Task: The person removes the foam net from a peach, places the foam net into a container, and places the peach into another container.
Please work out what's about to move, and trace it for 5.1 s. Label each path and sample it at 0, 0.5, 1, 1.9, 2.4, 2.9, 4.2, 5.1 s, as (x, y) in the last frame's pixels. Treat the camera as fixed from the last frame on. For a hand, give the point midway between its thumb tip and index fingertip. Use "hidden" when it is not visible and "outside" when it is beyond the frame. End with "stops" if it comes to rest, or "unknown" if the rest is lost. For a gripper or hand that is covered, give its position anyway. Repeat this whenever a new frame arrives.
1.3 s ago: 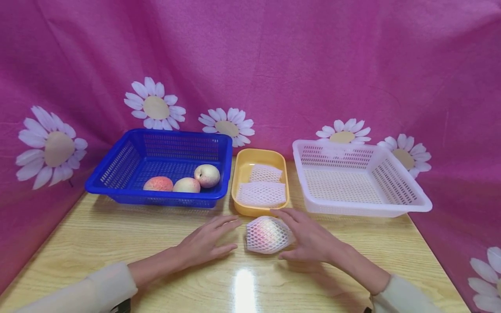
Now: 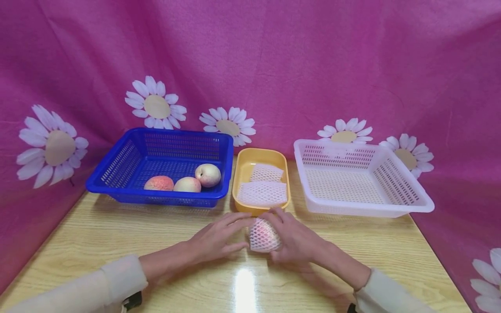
red and yellow peach: (268, 235) (269, 229) (270, 219) (271, 211) (270, 211) (266, 211) (248, 195) (235, 191)
white foam net sleeve: (266, 236) (268, 230) (269, 220) (269, 212) (269, 212) (265, 212) (264, 192) (264, 177)
left hand: (255, 230) (253, 222) (254, 218) (257, 209) (261, 209) (262, 211) (251, 197) (239, 195)
right hand: (269, 232) (271, 226) (272, 216) (272, 209) (272, 208) (267, 207) (275, 186) (273, 168)

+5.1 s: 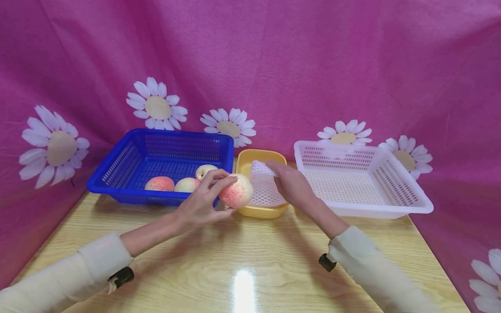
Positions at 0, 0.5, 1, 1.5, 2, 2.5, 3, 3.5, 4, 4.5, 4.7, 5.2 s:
red and yellow peach: (236, 191) (232, 189) (227, 185) (217, 178) (205, 169) (197, 164) (194, 163) (191, 162) (189, 161) (186, 161) (184, 161) (183, 164)
white foam net sleeve: (264, 177) (266, 183) (265, 186) (261, 188) (260, 188) (261, 185) (267, 183) stops
left hand: (239, 195) (236, 193) (231, 188) (222, 180) (211, 170) (203, 166) (200, 165) (197, 163) (195, 162) (194, 160) stops
right hand: (273, 169) (263, 182) (258, 183) (259, 187) (257, 187) (256, 184) (242, 178) (226, 185) (216, 188) (214, 191) stops

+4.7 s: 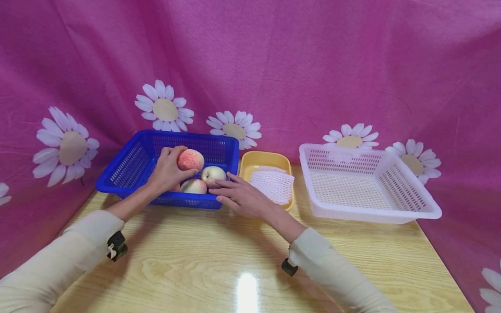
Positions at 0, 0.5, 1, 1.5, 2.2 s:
red and yellow peach: (190, 162) (189, 165) (189, 169) (188, 171) (187, 172)

